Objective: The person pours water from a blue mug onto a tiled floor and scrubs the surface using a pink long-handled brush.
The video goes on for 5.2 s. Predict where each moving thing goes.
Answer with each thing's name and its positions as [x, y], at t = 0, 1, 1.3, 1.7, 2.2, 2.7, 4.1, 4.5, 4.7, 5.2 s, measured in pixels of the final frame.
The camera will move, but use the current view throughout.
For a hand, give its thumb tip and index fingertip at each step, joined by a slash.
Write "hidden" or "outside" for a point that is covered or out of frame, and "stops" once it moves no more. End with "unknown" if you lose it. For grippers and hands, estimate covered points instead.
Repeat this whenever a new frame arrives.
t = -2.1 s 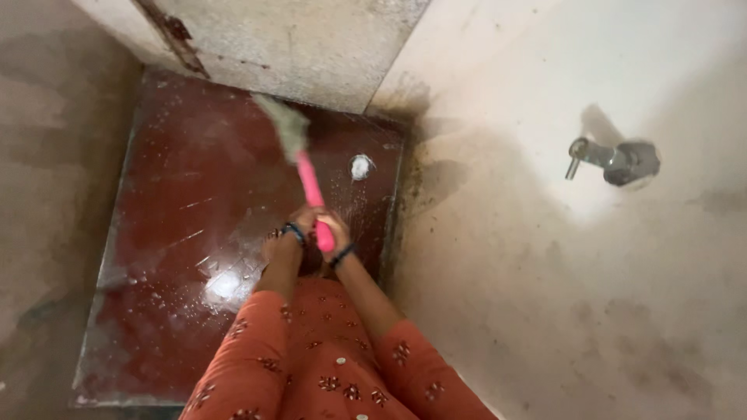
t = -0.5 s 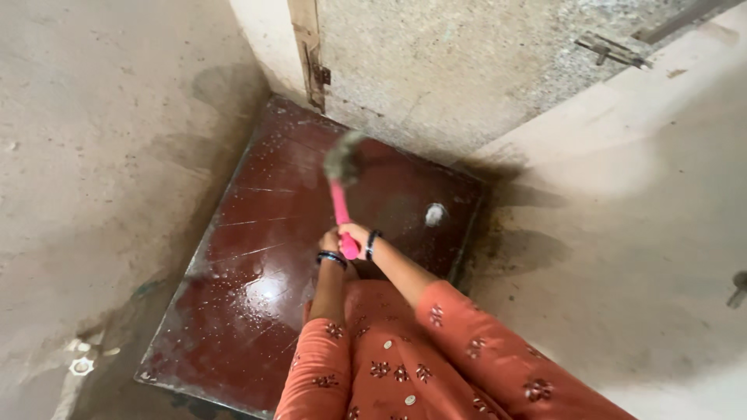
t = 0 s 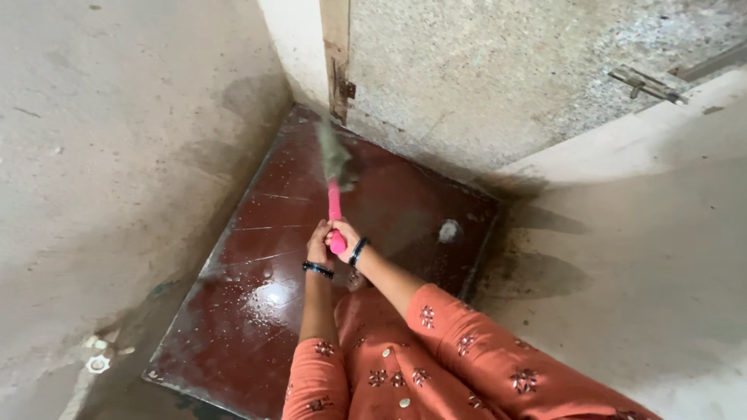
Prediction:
pink-handled brush: [334, 184] [300, 175] [312, 173] [304, 182] [304, 176] [335, 190] [233, 305] [299, 247] [334, 203] [302, 254]
left hand: [327, 223]/[326, 217] [285, 244]/[290, 241] [292, 239]/[306, 240] [291, 243]/[298, 244] [287, 249]/[298, 249] [358, 214]/[364, 220] [253, 318]/[260, 301] [341, 254]/[345, 260] [372, 238]/[373, 243] [339, 294]/[349, 279]
right hand: [328, 221]/[328, 220] [302, 228]/[303, 221] [313, 211]/[314, 213] [308, 227]/[310, 225] [298, 234]/[306, 233] [353, 221]/[350, 224] [246, 324]/[252, 330] [336, 259]/[335, 265] [364, 243]/[360, 246] [341, 306]/[337, 306]

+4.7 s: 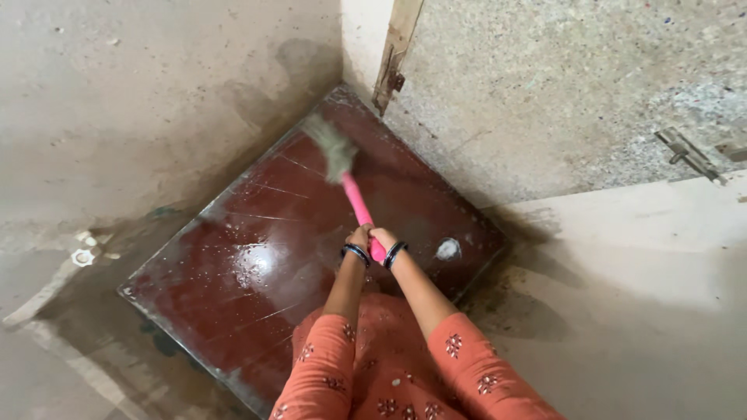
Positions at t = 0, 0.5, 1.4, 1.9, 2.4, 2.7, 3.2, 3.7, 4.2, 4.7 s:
pink-handled brush: [347, 178] [302, 217] [362, 168] [358, 171] [294, 206] [311, 204] [339, 204] [184, 330] [279, 272] [211, 315]
left hand: [372, 223]/[372, 229] [324, 265]/[338, 255] [340, 236]/[331, 234] [334, 237]/[333, 234] [314, 259]/[315, 256] [323, 260]/[324, 256] [276, 299]/[282, 289] [232, 360]/[245, 362] [324, 318]/[322, 313] [249, 358]/[260, 352]
right hand: [363, 226]/[359, 227] [322, 278]/[319, 277] [358, 234]/[364, 217] [393, 202]/[389, 193] [335, 259]/[336, 228] [370, 223]/[362, 219] [328, 257]/[336, 253] [234, 378]/[236, 377] [306, 329]/[304, 319] [235, 376]/[232, 360]

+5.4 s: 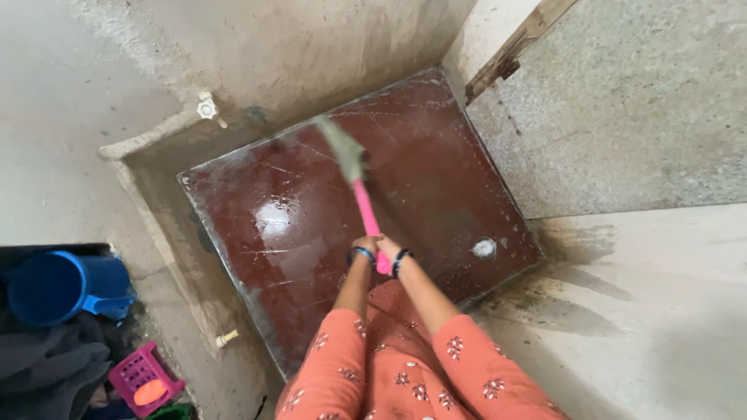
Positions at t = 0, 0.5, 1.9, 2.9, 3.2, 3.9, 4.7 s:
pink-handled brush: [358, 187] [317, 197] [353, 170] [454, 156] [361, 175] [384, 175] [394, 166]
left hand: [384, 233]/[379, 239] [327, 248]/[328, 251] [343, 226]/[324, 223] [440, 203]/[431, 214] [373, 216]/[381, 221] [430, 214]/[422, 224] [413, 216]/[413, 226]
right hand: [370, 237]/[366, 233] [319, 257]/[316, 247] [357, 233]/[361, 233] [428, 201]/[421, 202] [367, 228]/[363, 223] [419, 215]/[408, 220] [409, 219]/[402, 206]

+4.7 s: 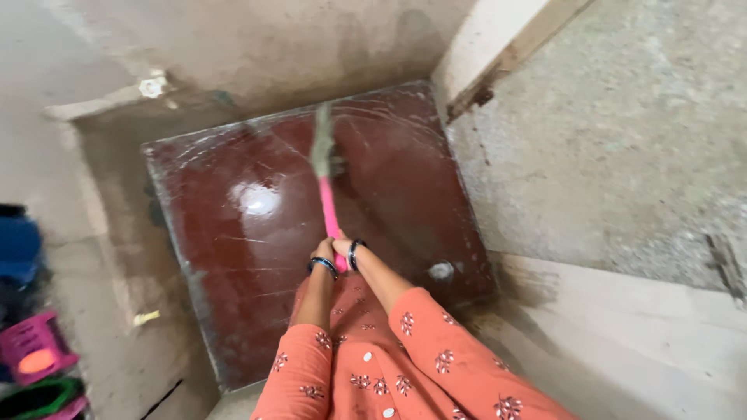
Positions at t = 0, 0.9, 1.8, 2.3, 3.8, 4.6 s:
pink-handled brush: [324, 182] [276, 194] [176, 270] [186, 271] [447, 218] [235, 272]
left hand: [333, 236]/[335, 246] [296, 247]/[295, 252] [220, 296]/[230, 297] [228, 301]/[239, 305] [421, 256]/[419, 263] [294, 278]/[305, 280]
right hand: [329, 238]/[327, 224] [288, 248]/[287, 237] [212, 310]/[211, 294] [221, 315]/[213, 304] [425, 258]/[415, 255] [297, 291]/[294, 284]

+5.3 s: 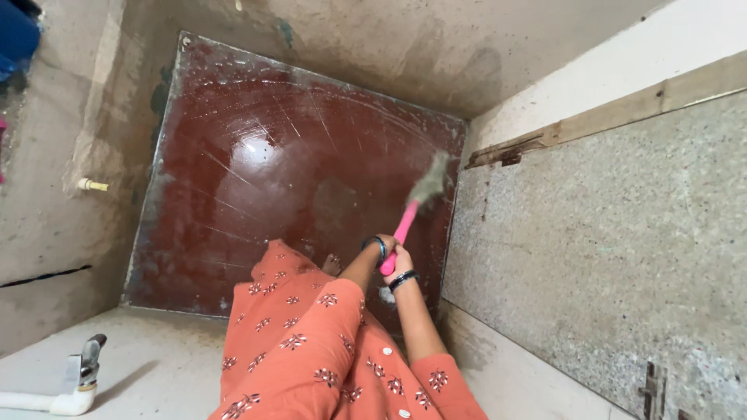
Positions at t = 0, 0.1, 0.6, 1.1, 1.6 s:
pink-handled brush: [412, 207] [412, 213] [285, 118] [230, 82] [229, 36]
left hand: [382, 227]/[383, 235] [378, 221]/[380, 229] [294, 154]/[304, 160] [271, 128]/[285, 134] [279, 69]/[282, 73]
right hand: [396, 239]/[383, 234] [392, 234]/[380, 229] [287, 167]/[285, 174] [276, 141]/[267, 134] [276, 84]/[264, 77]

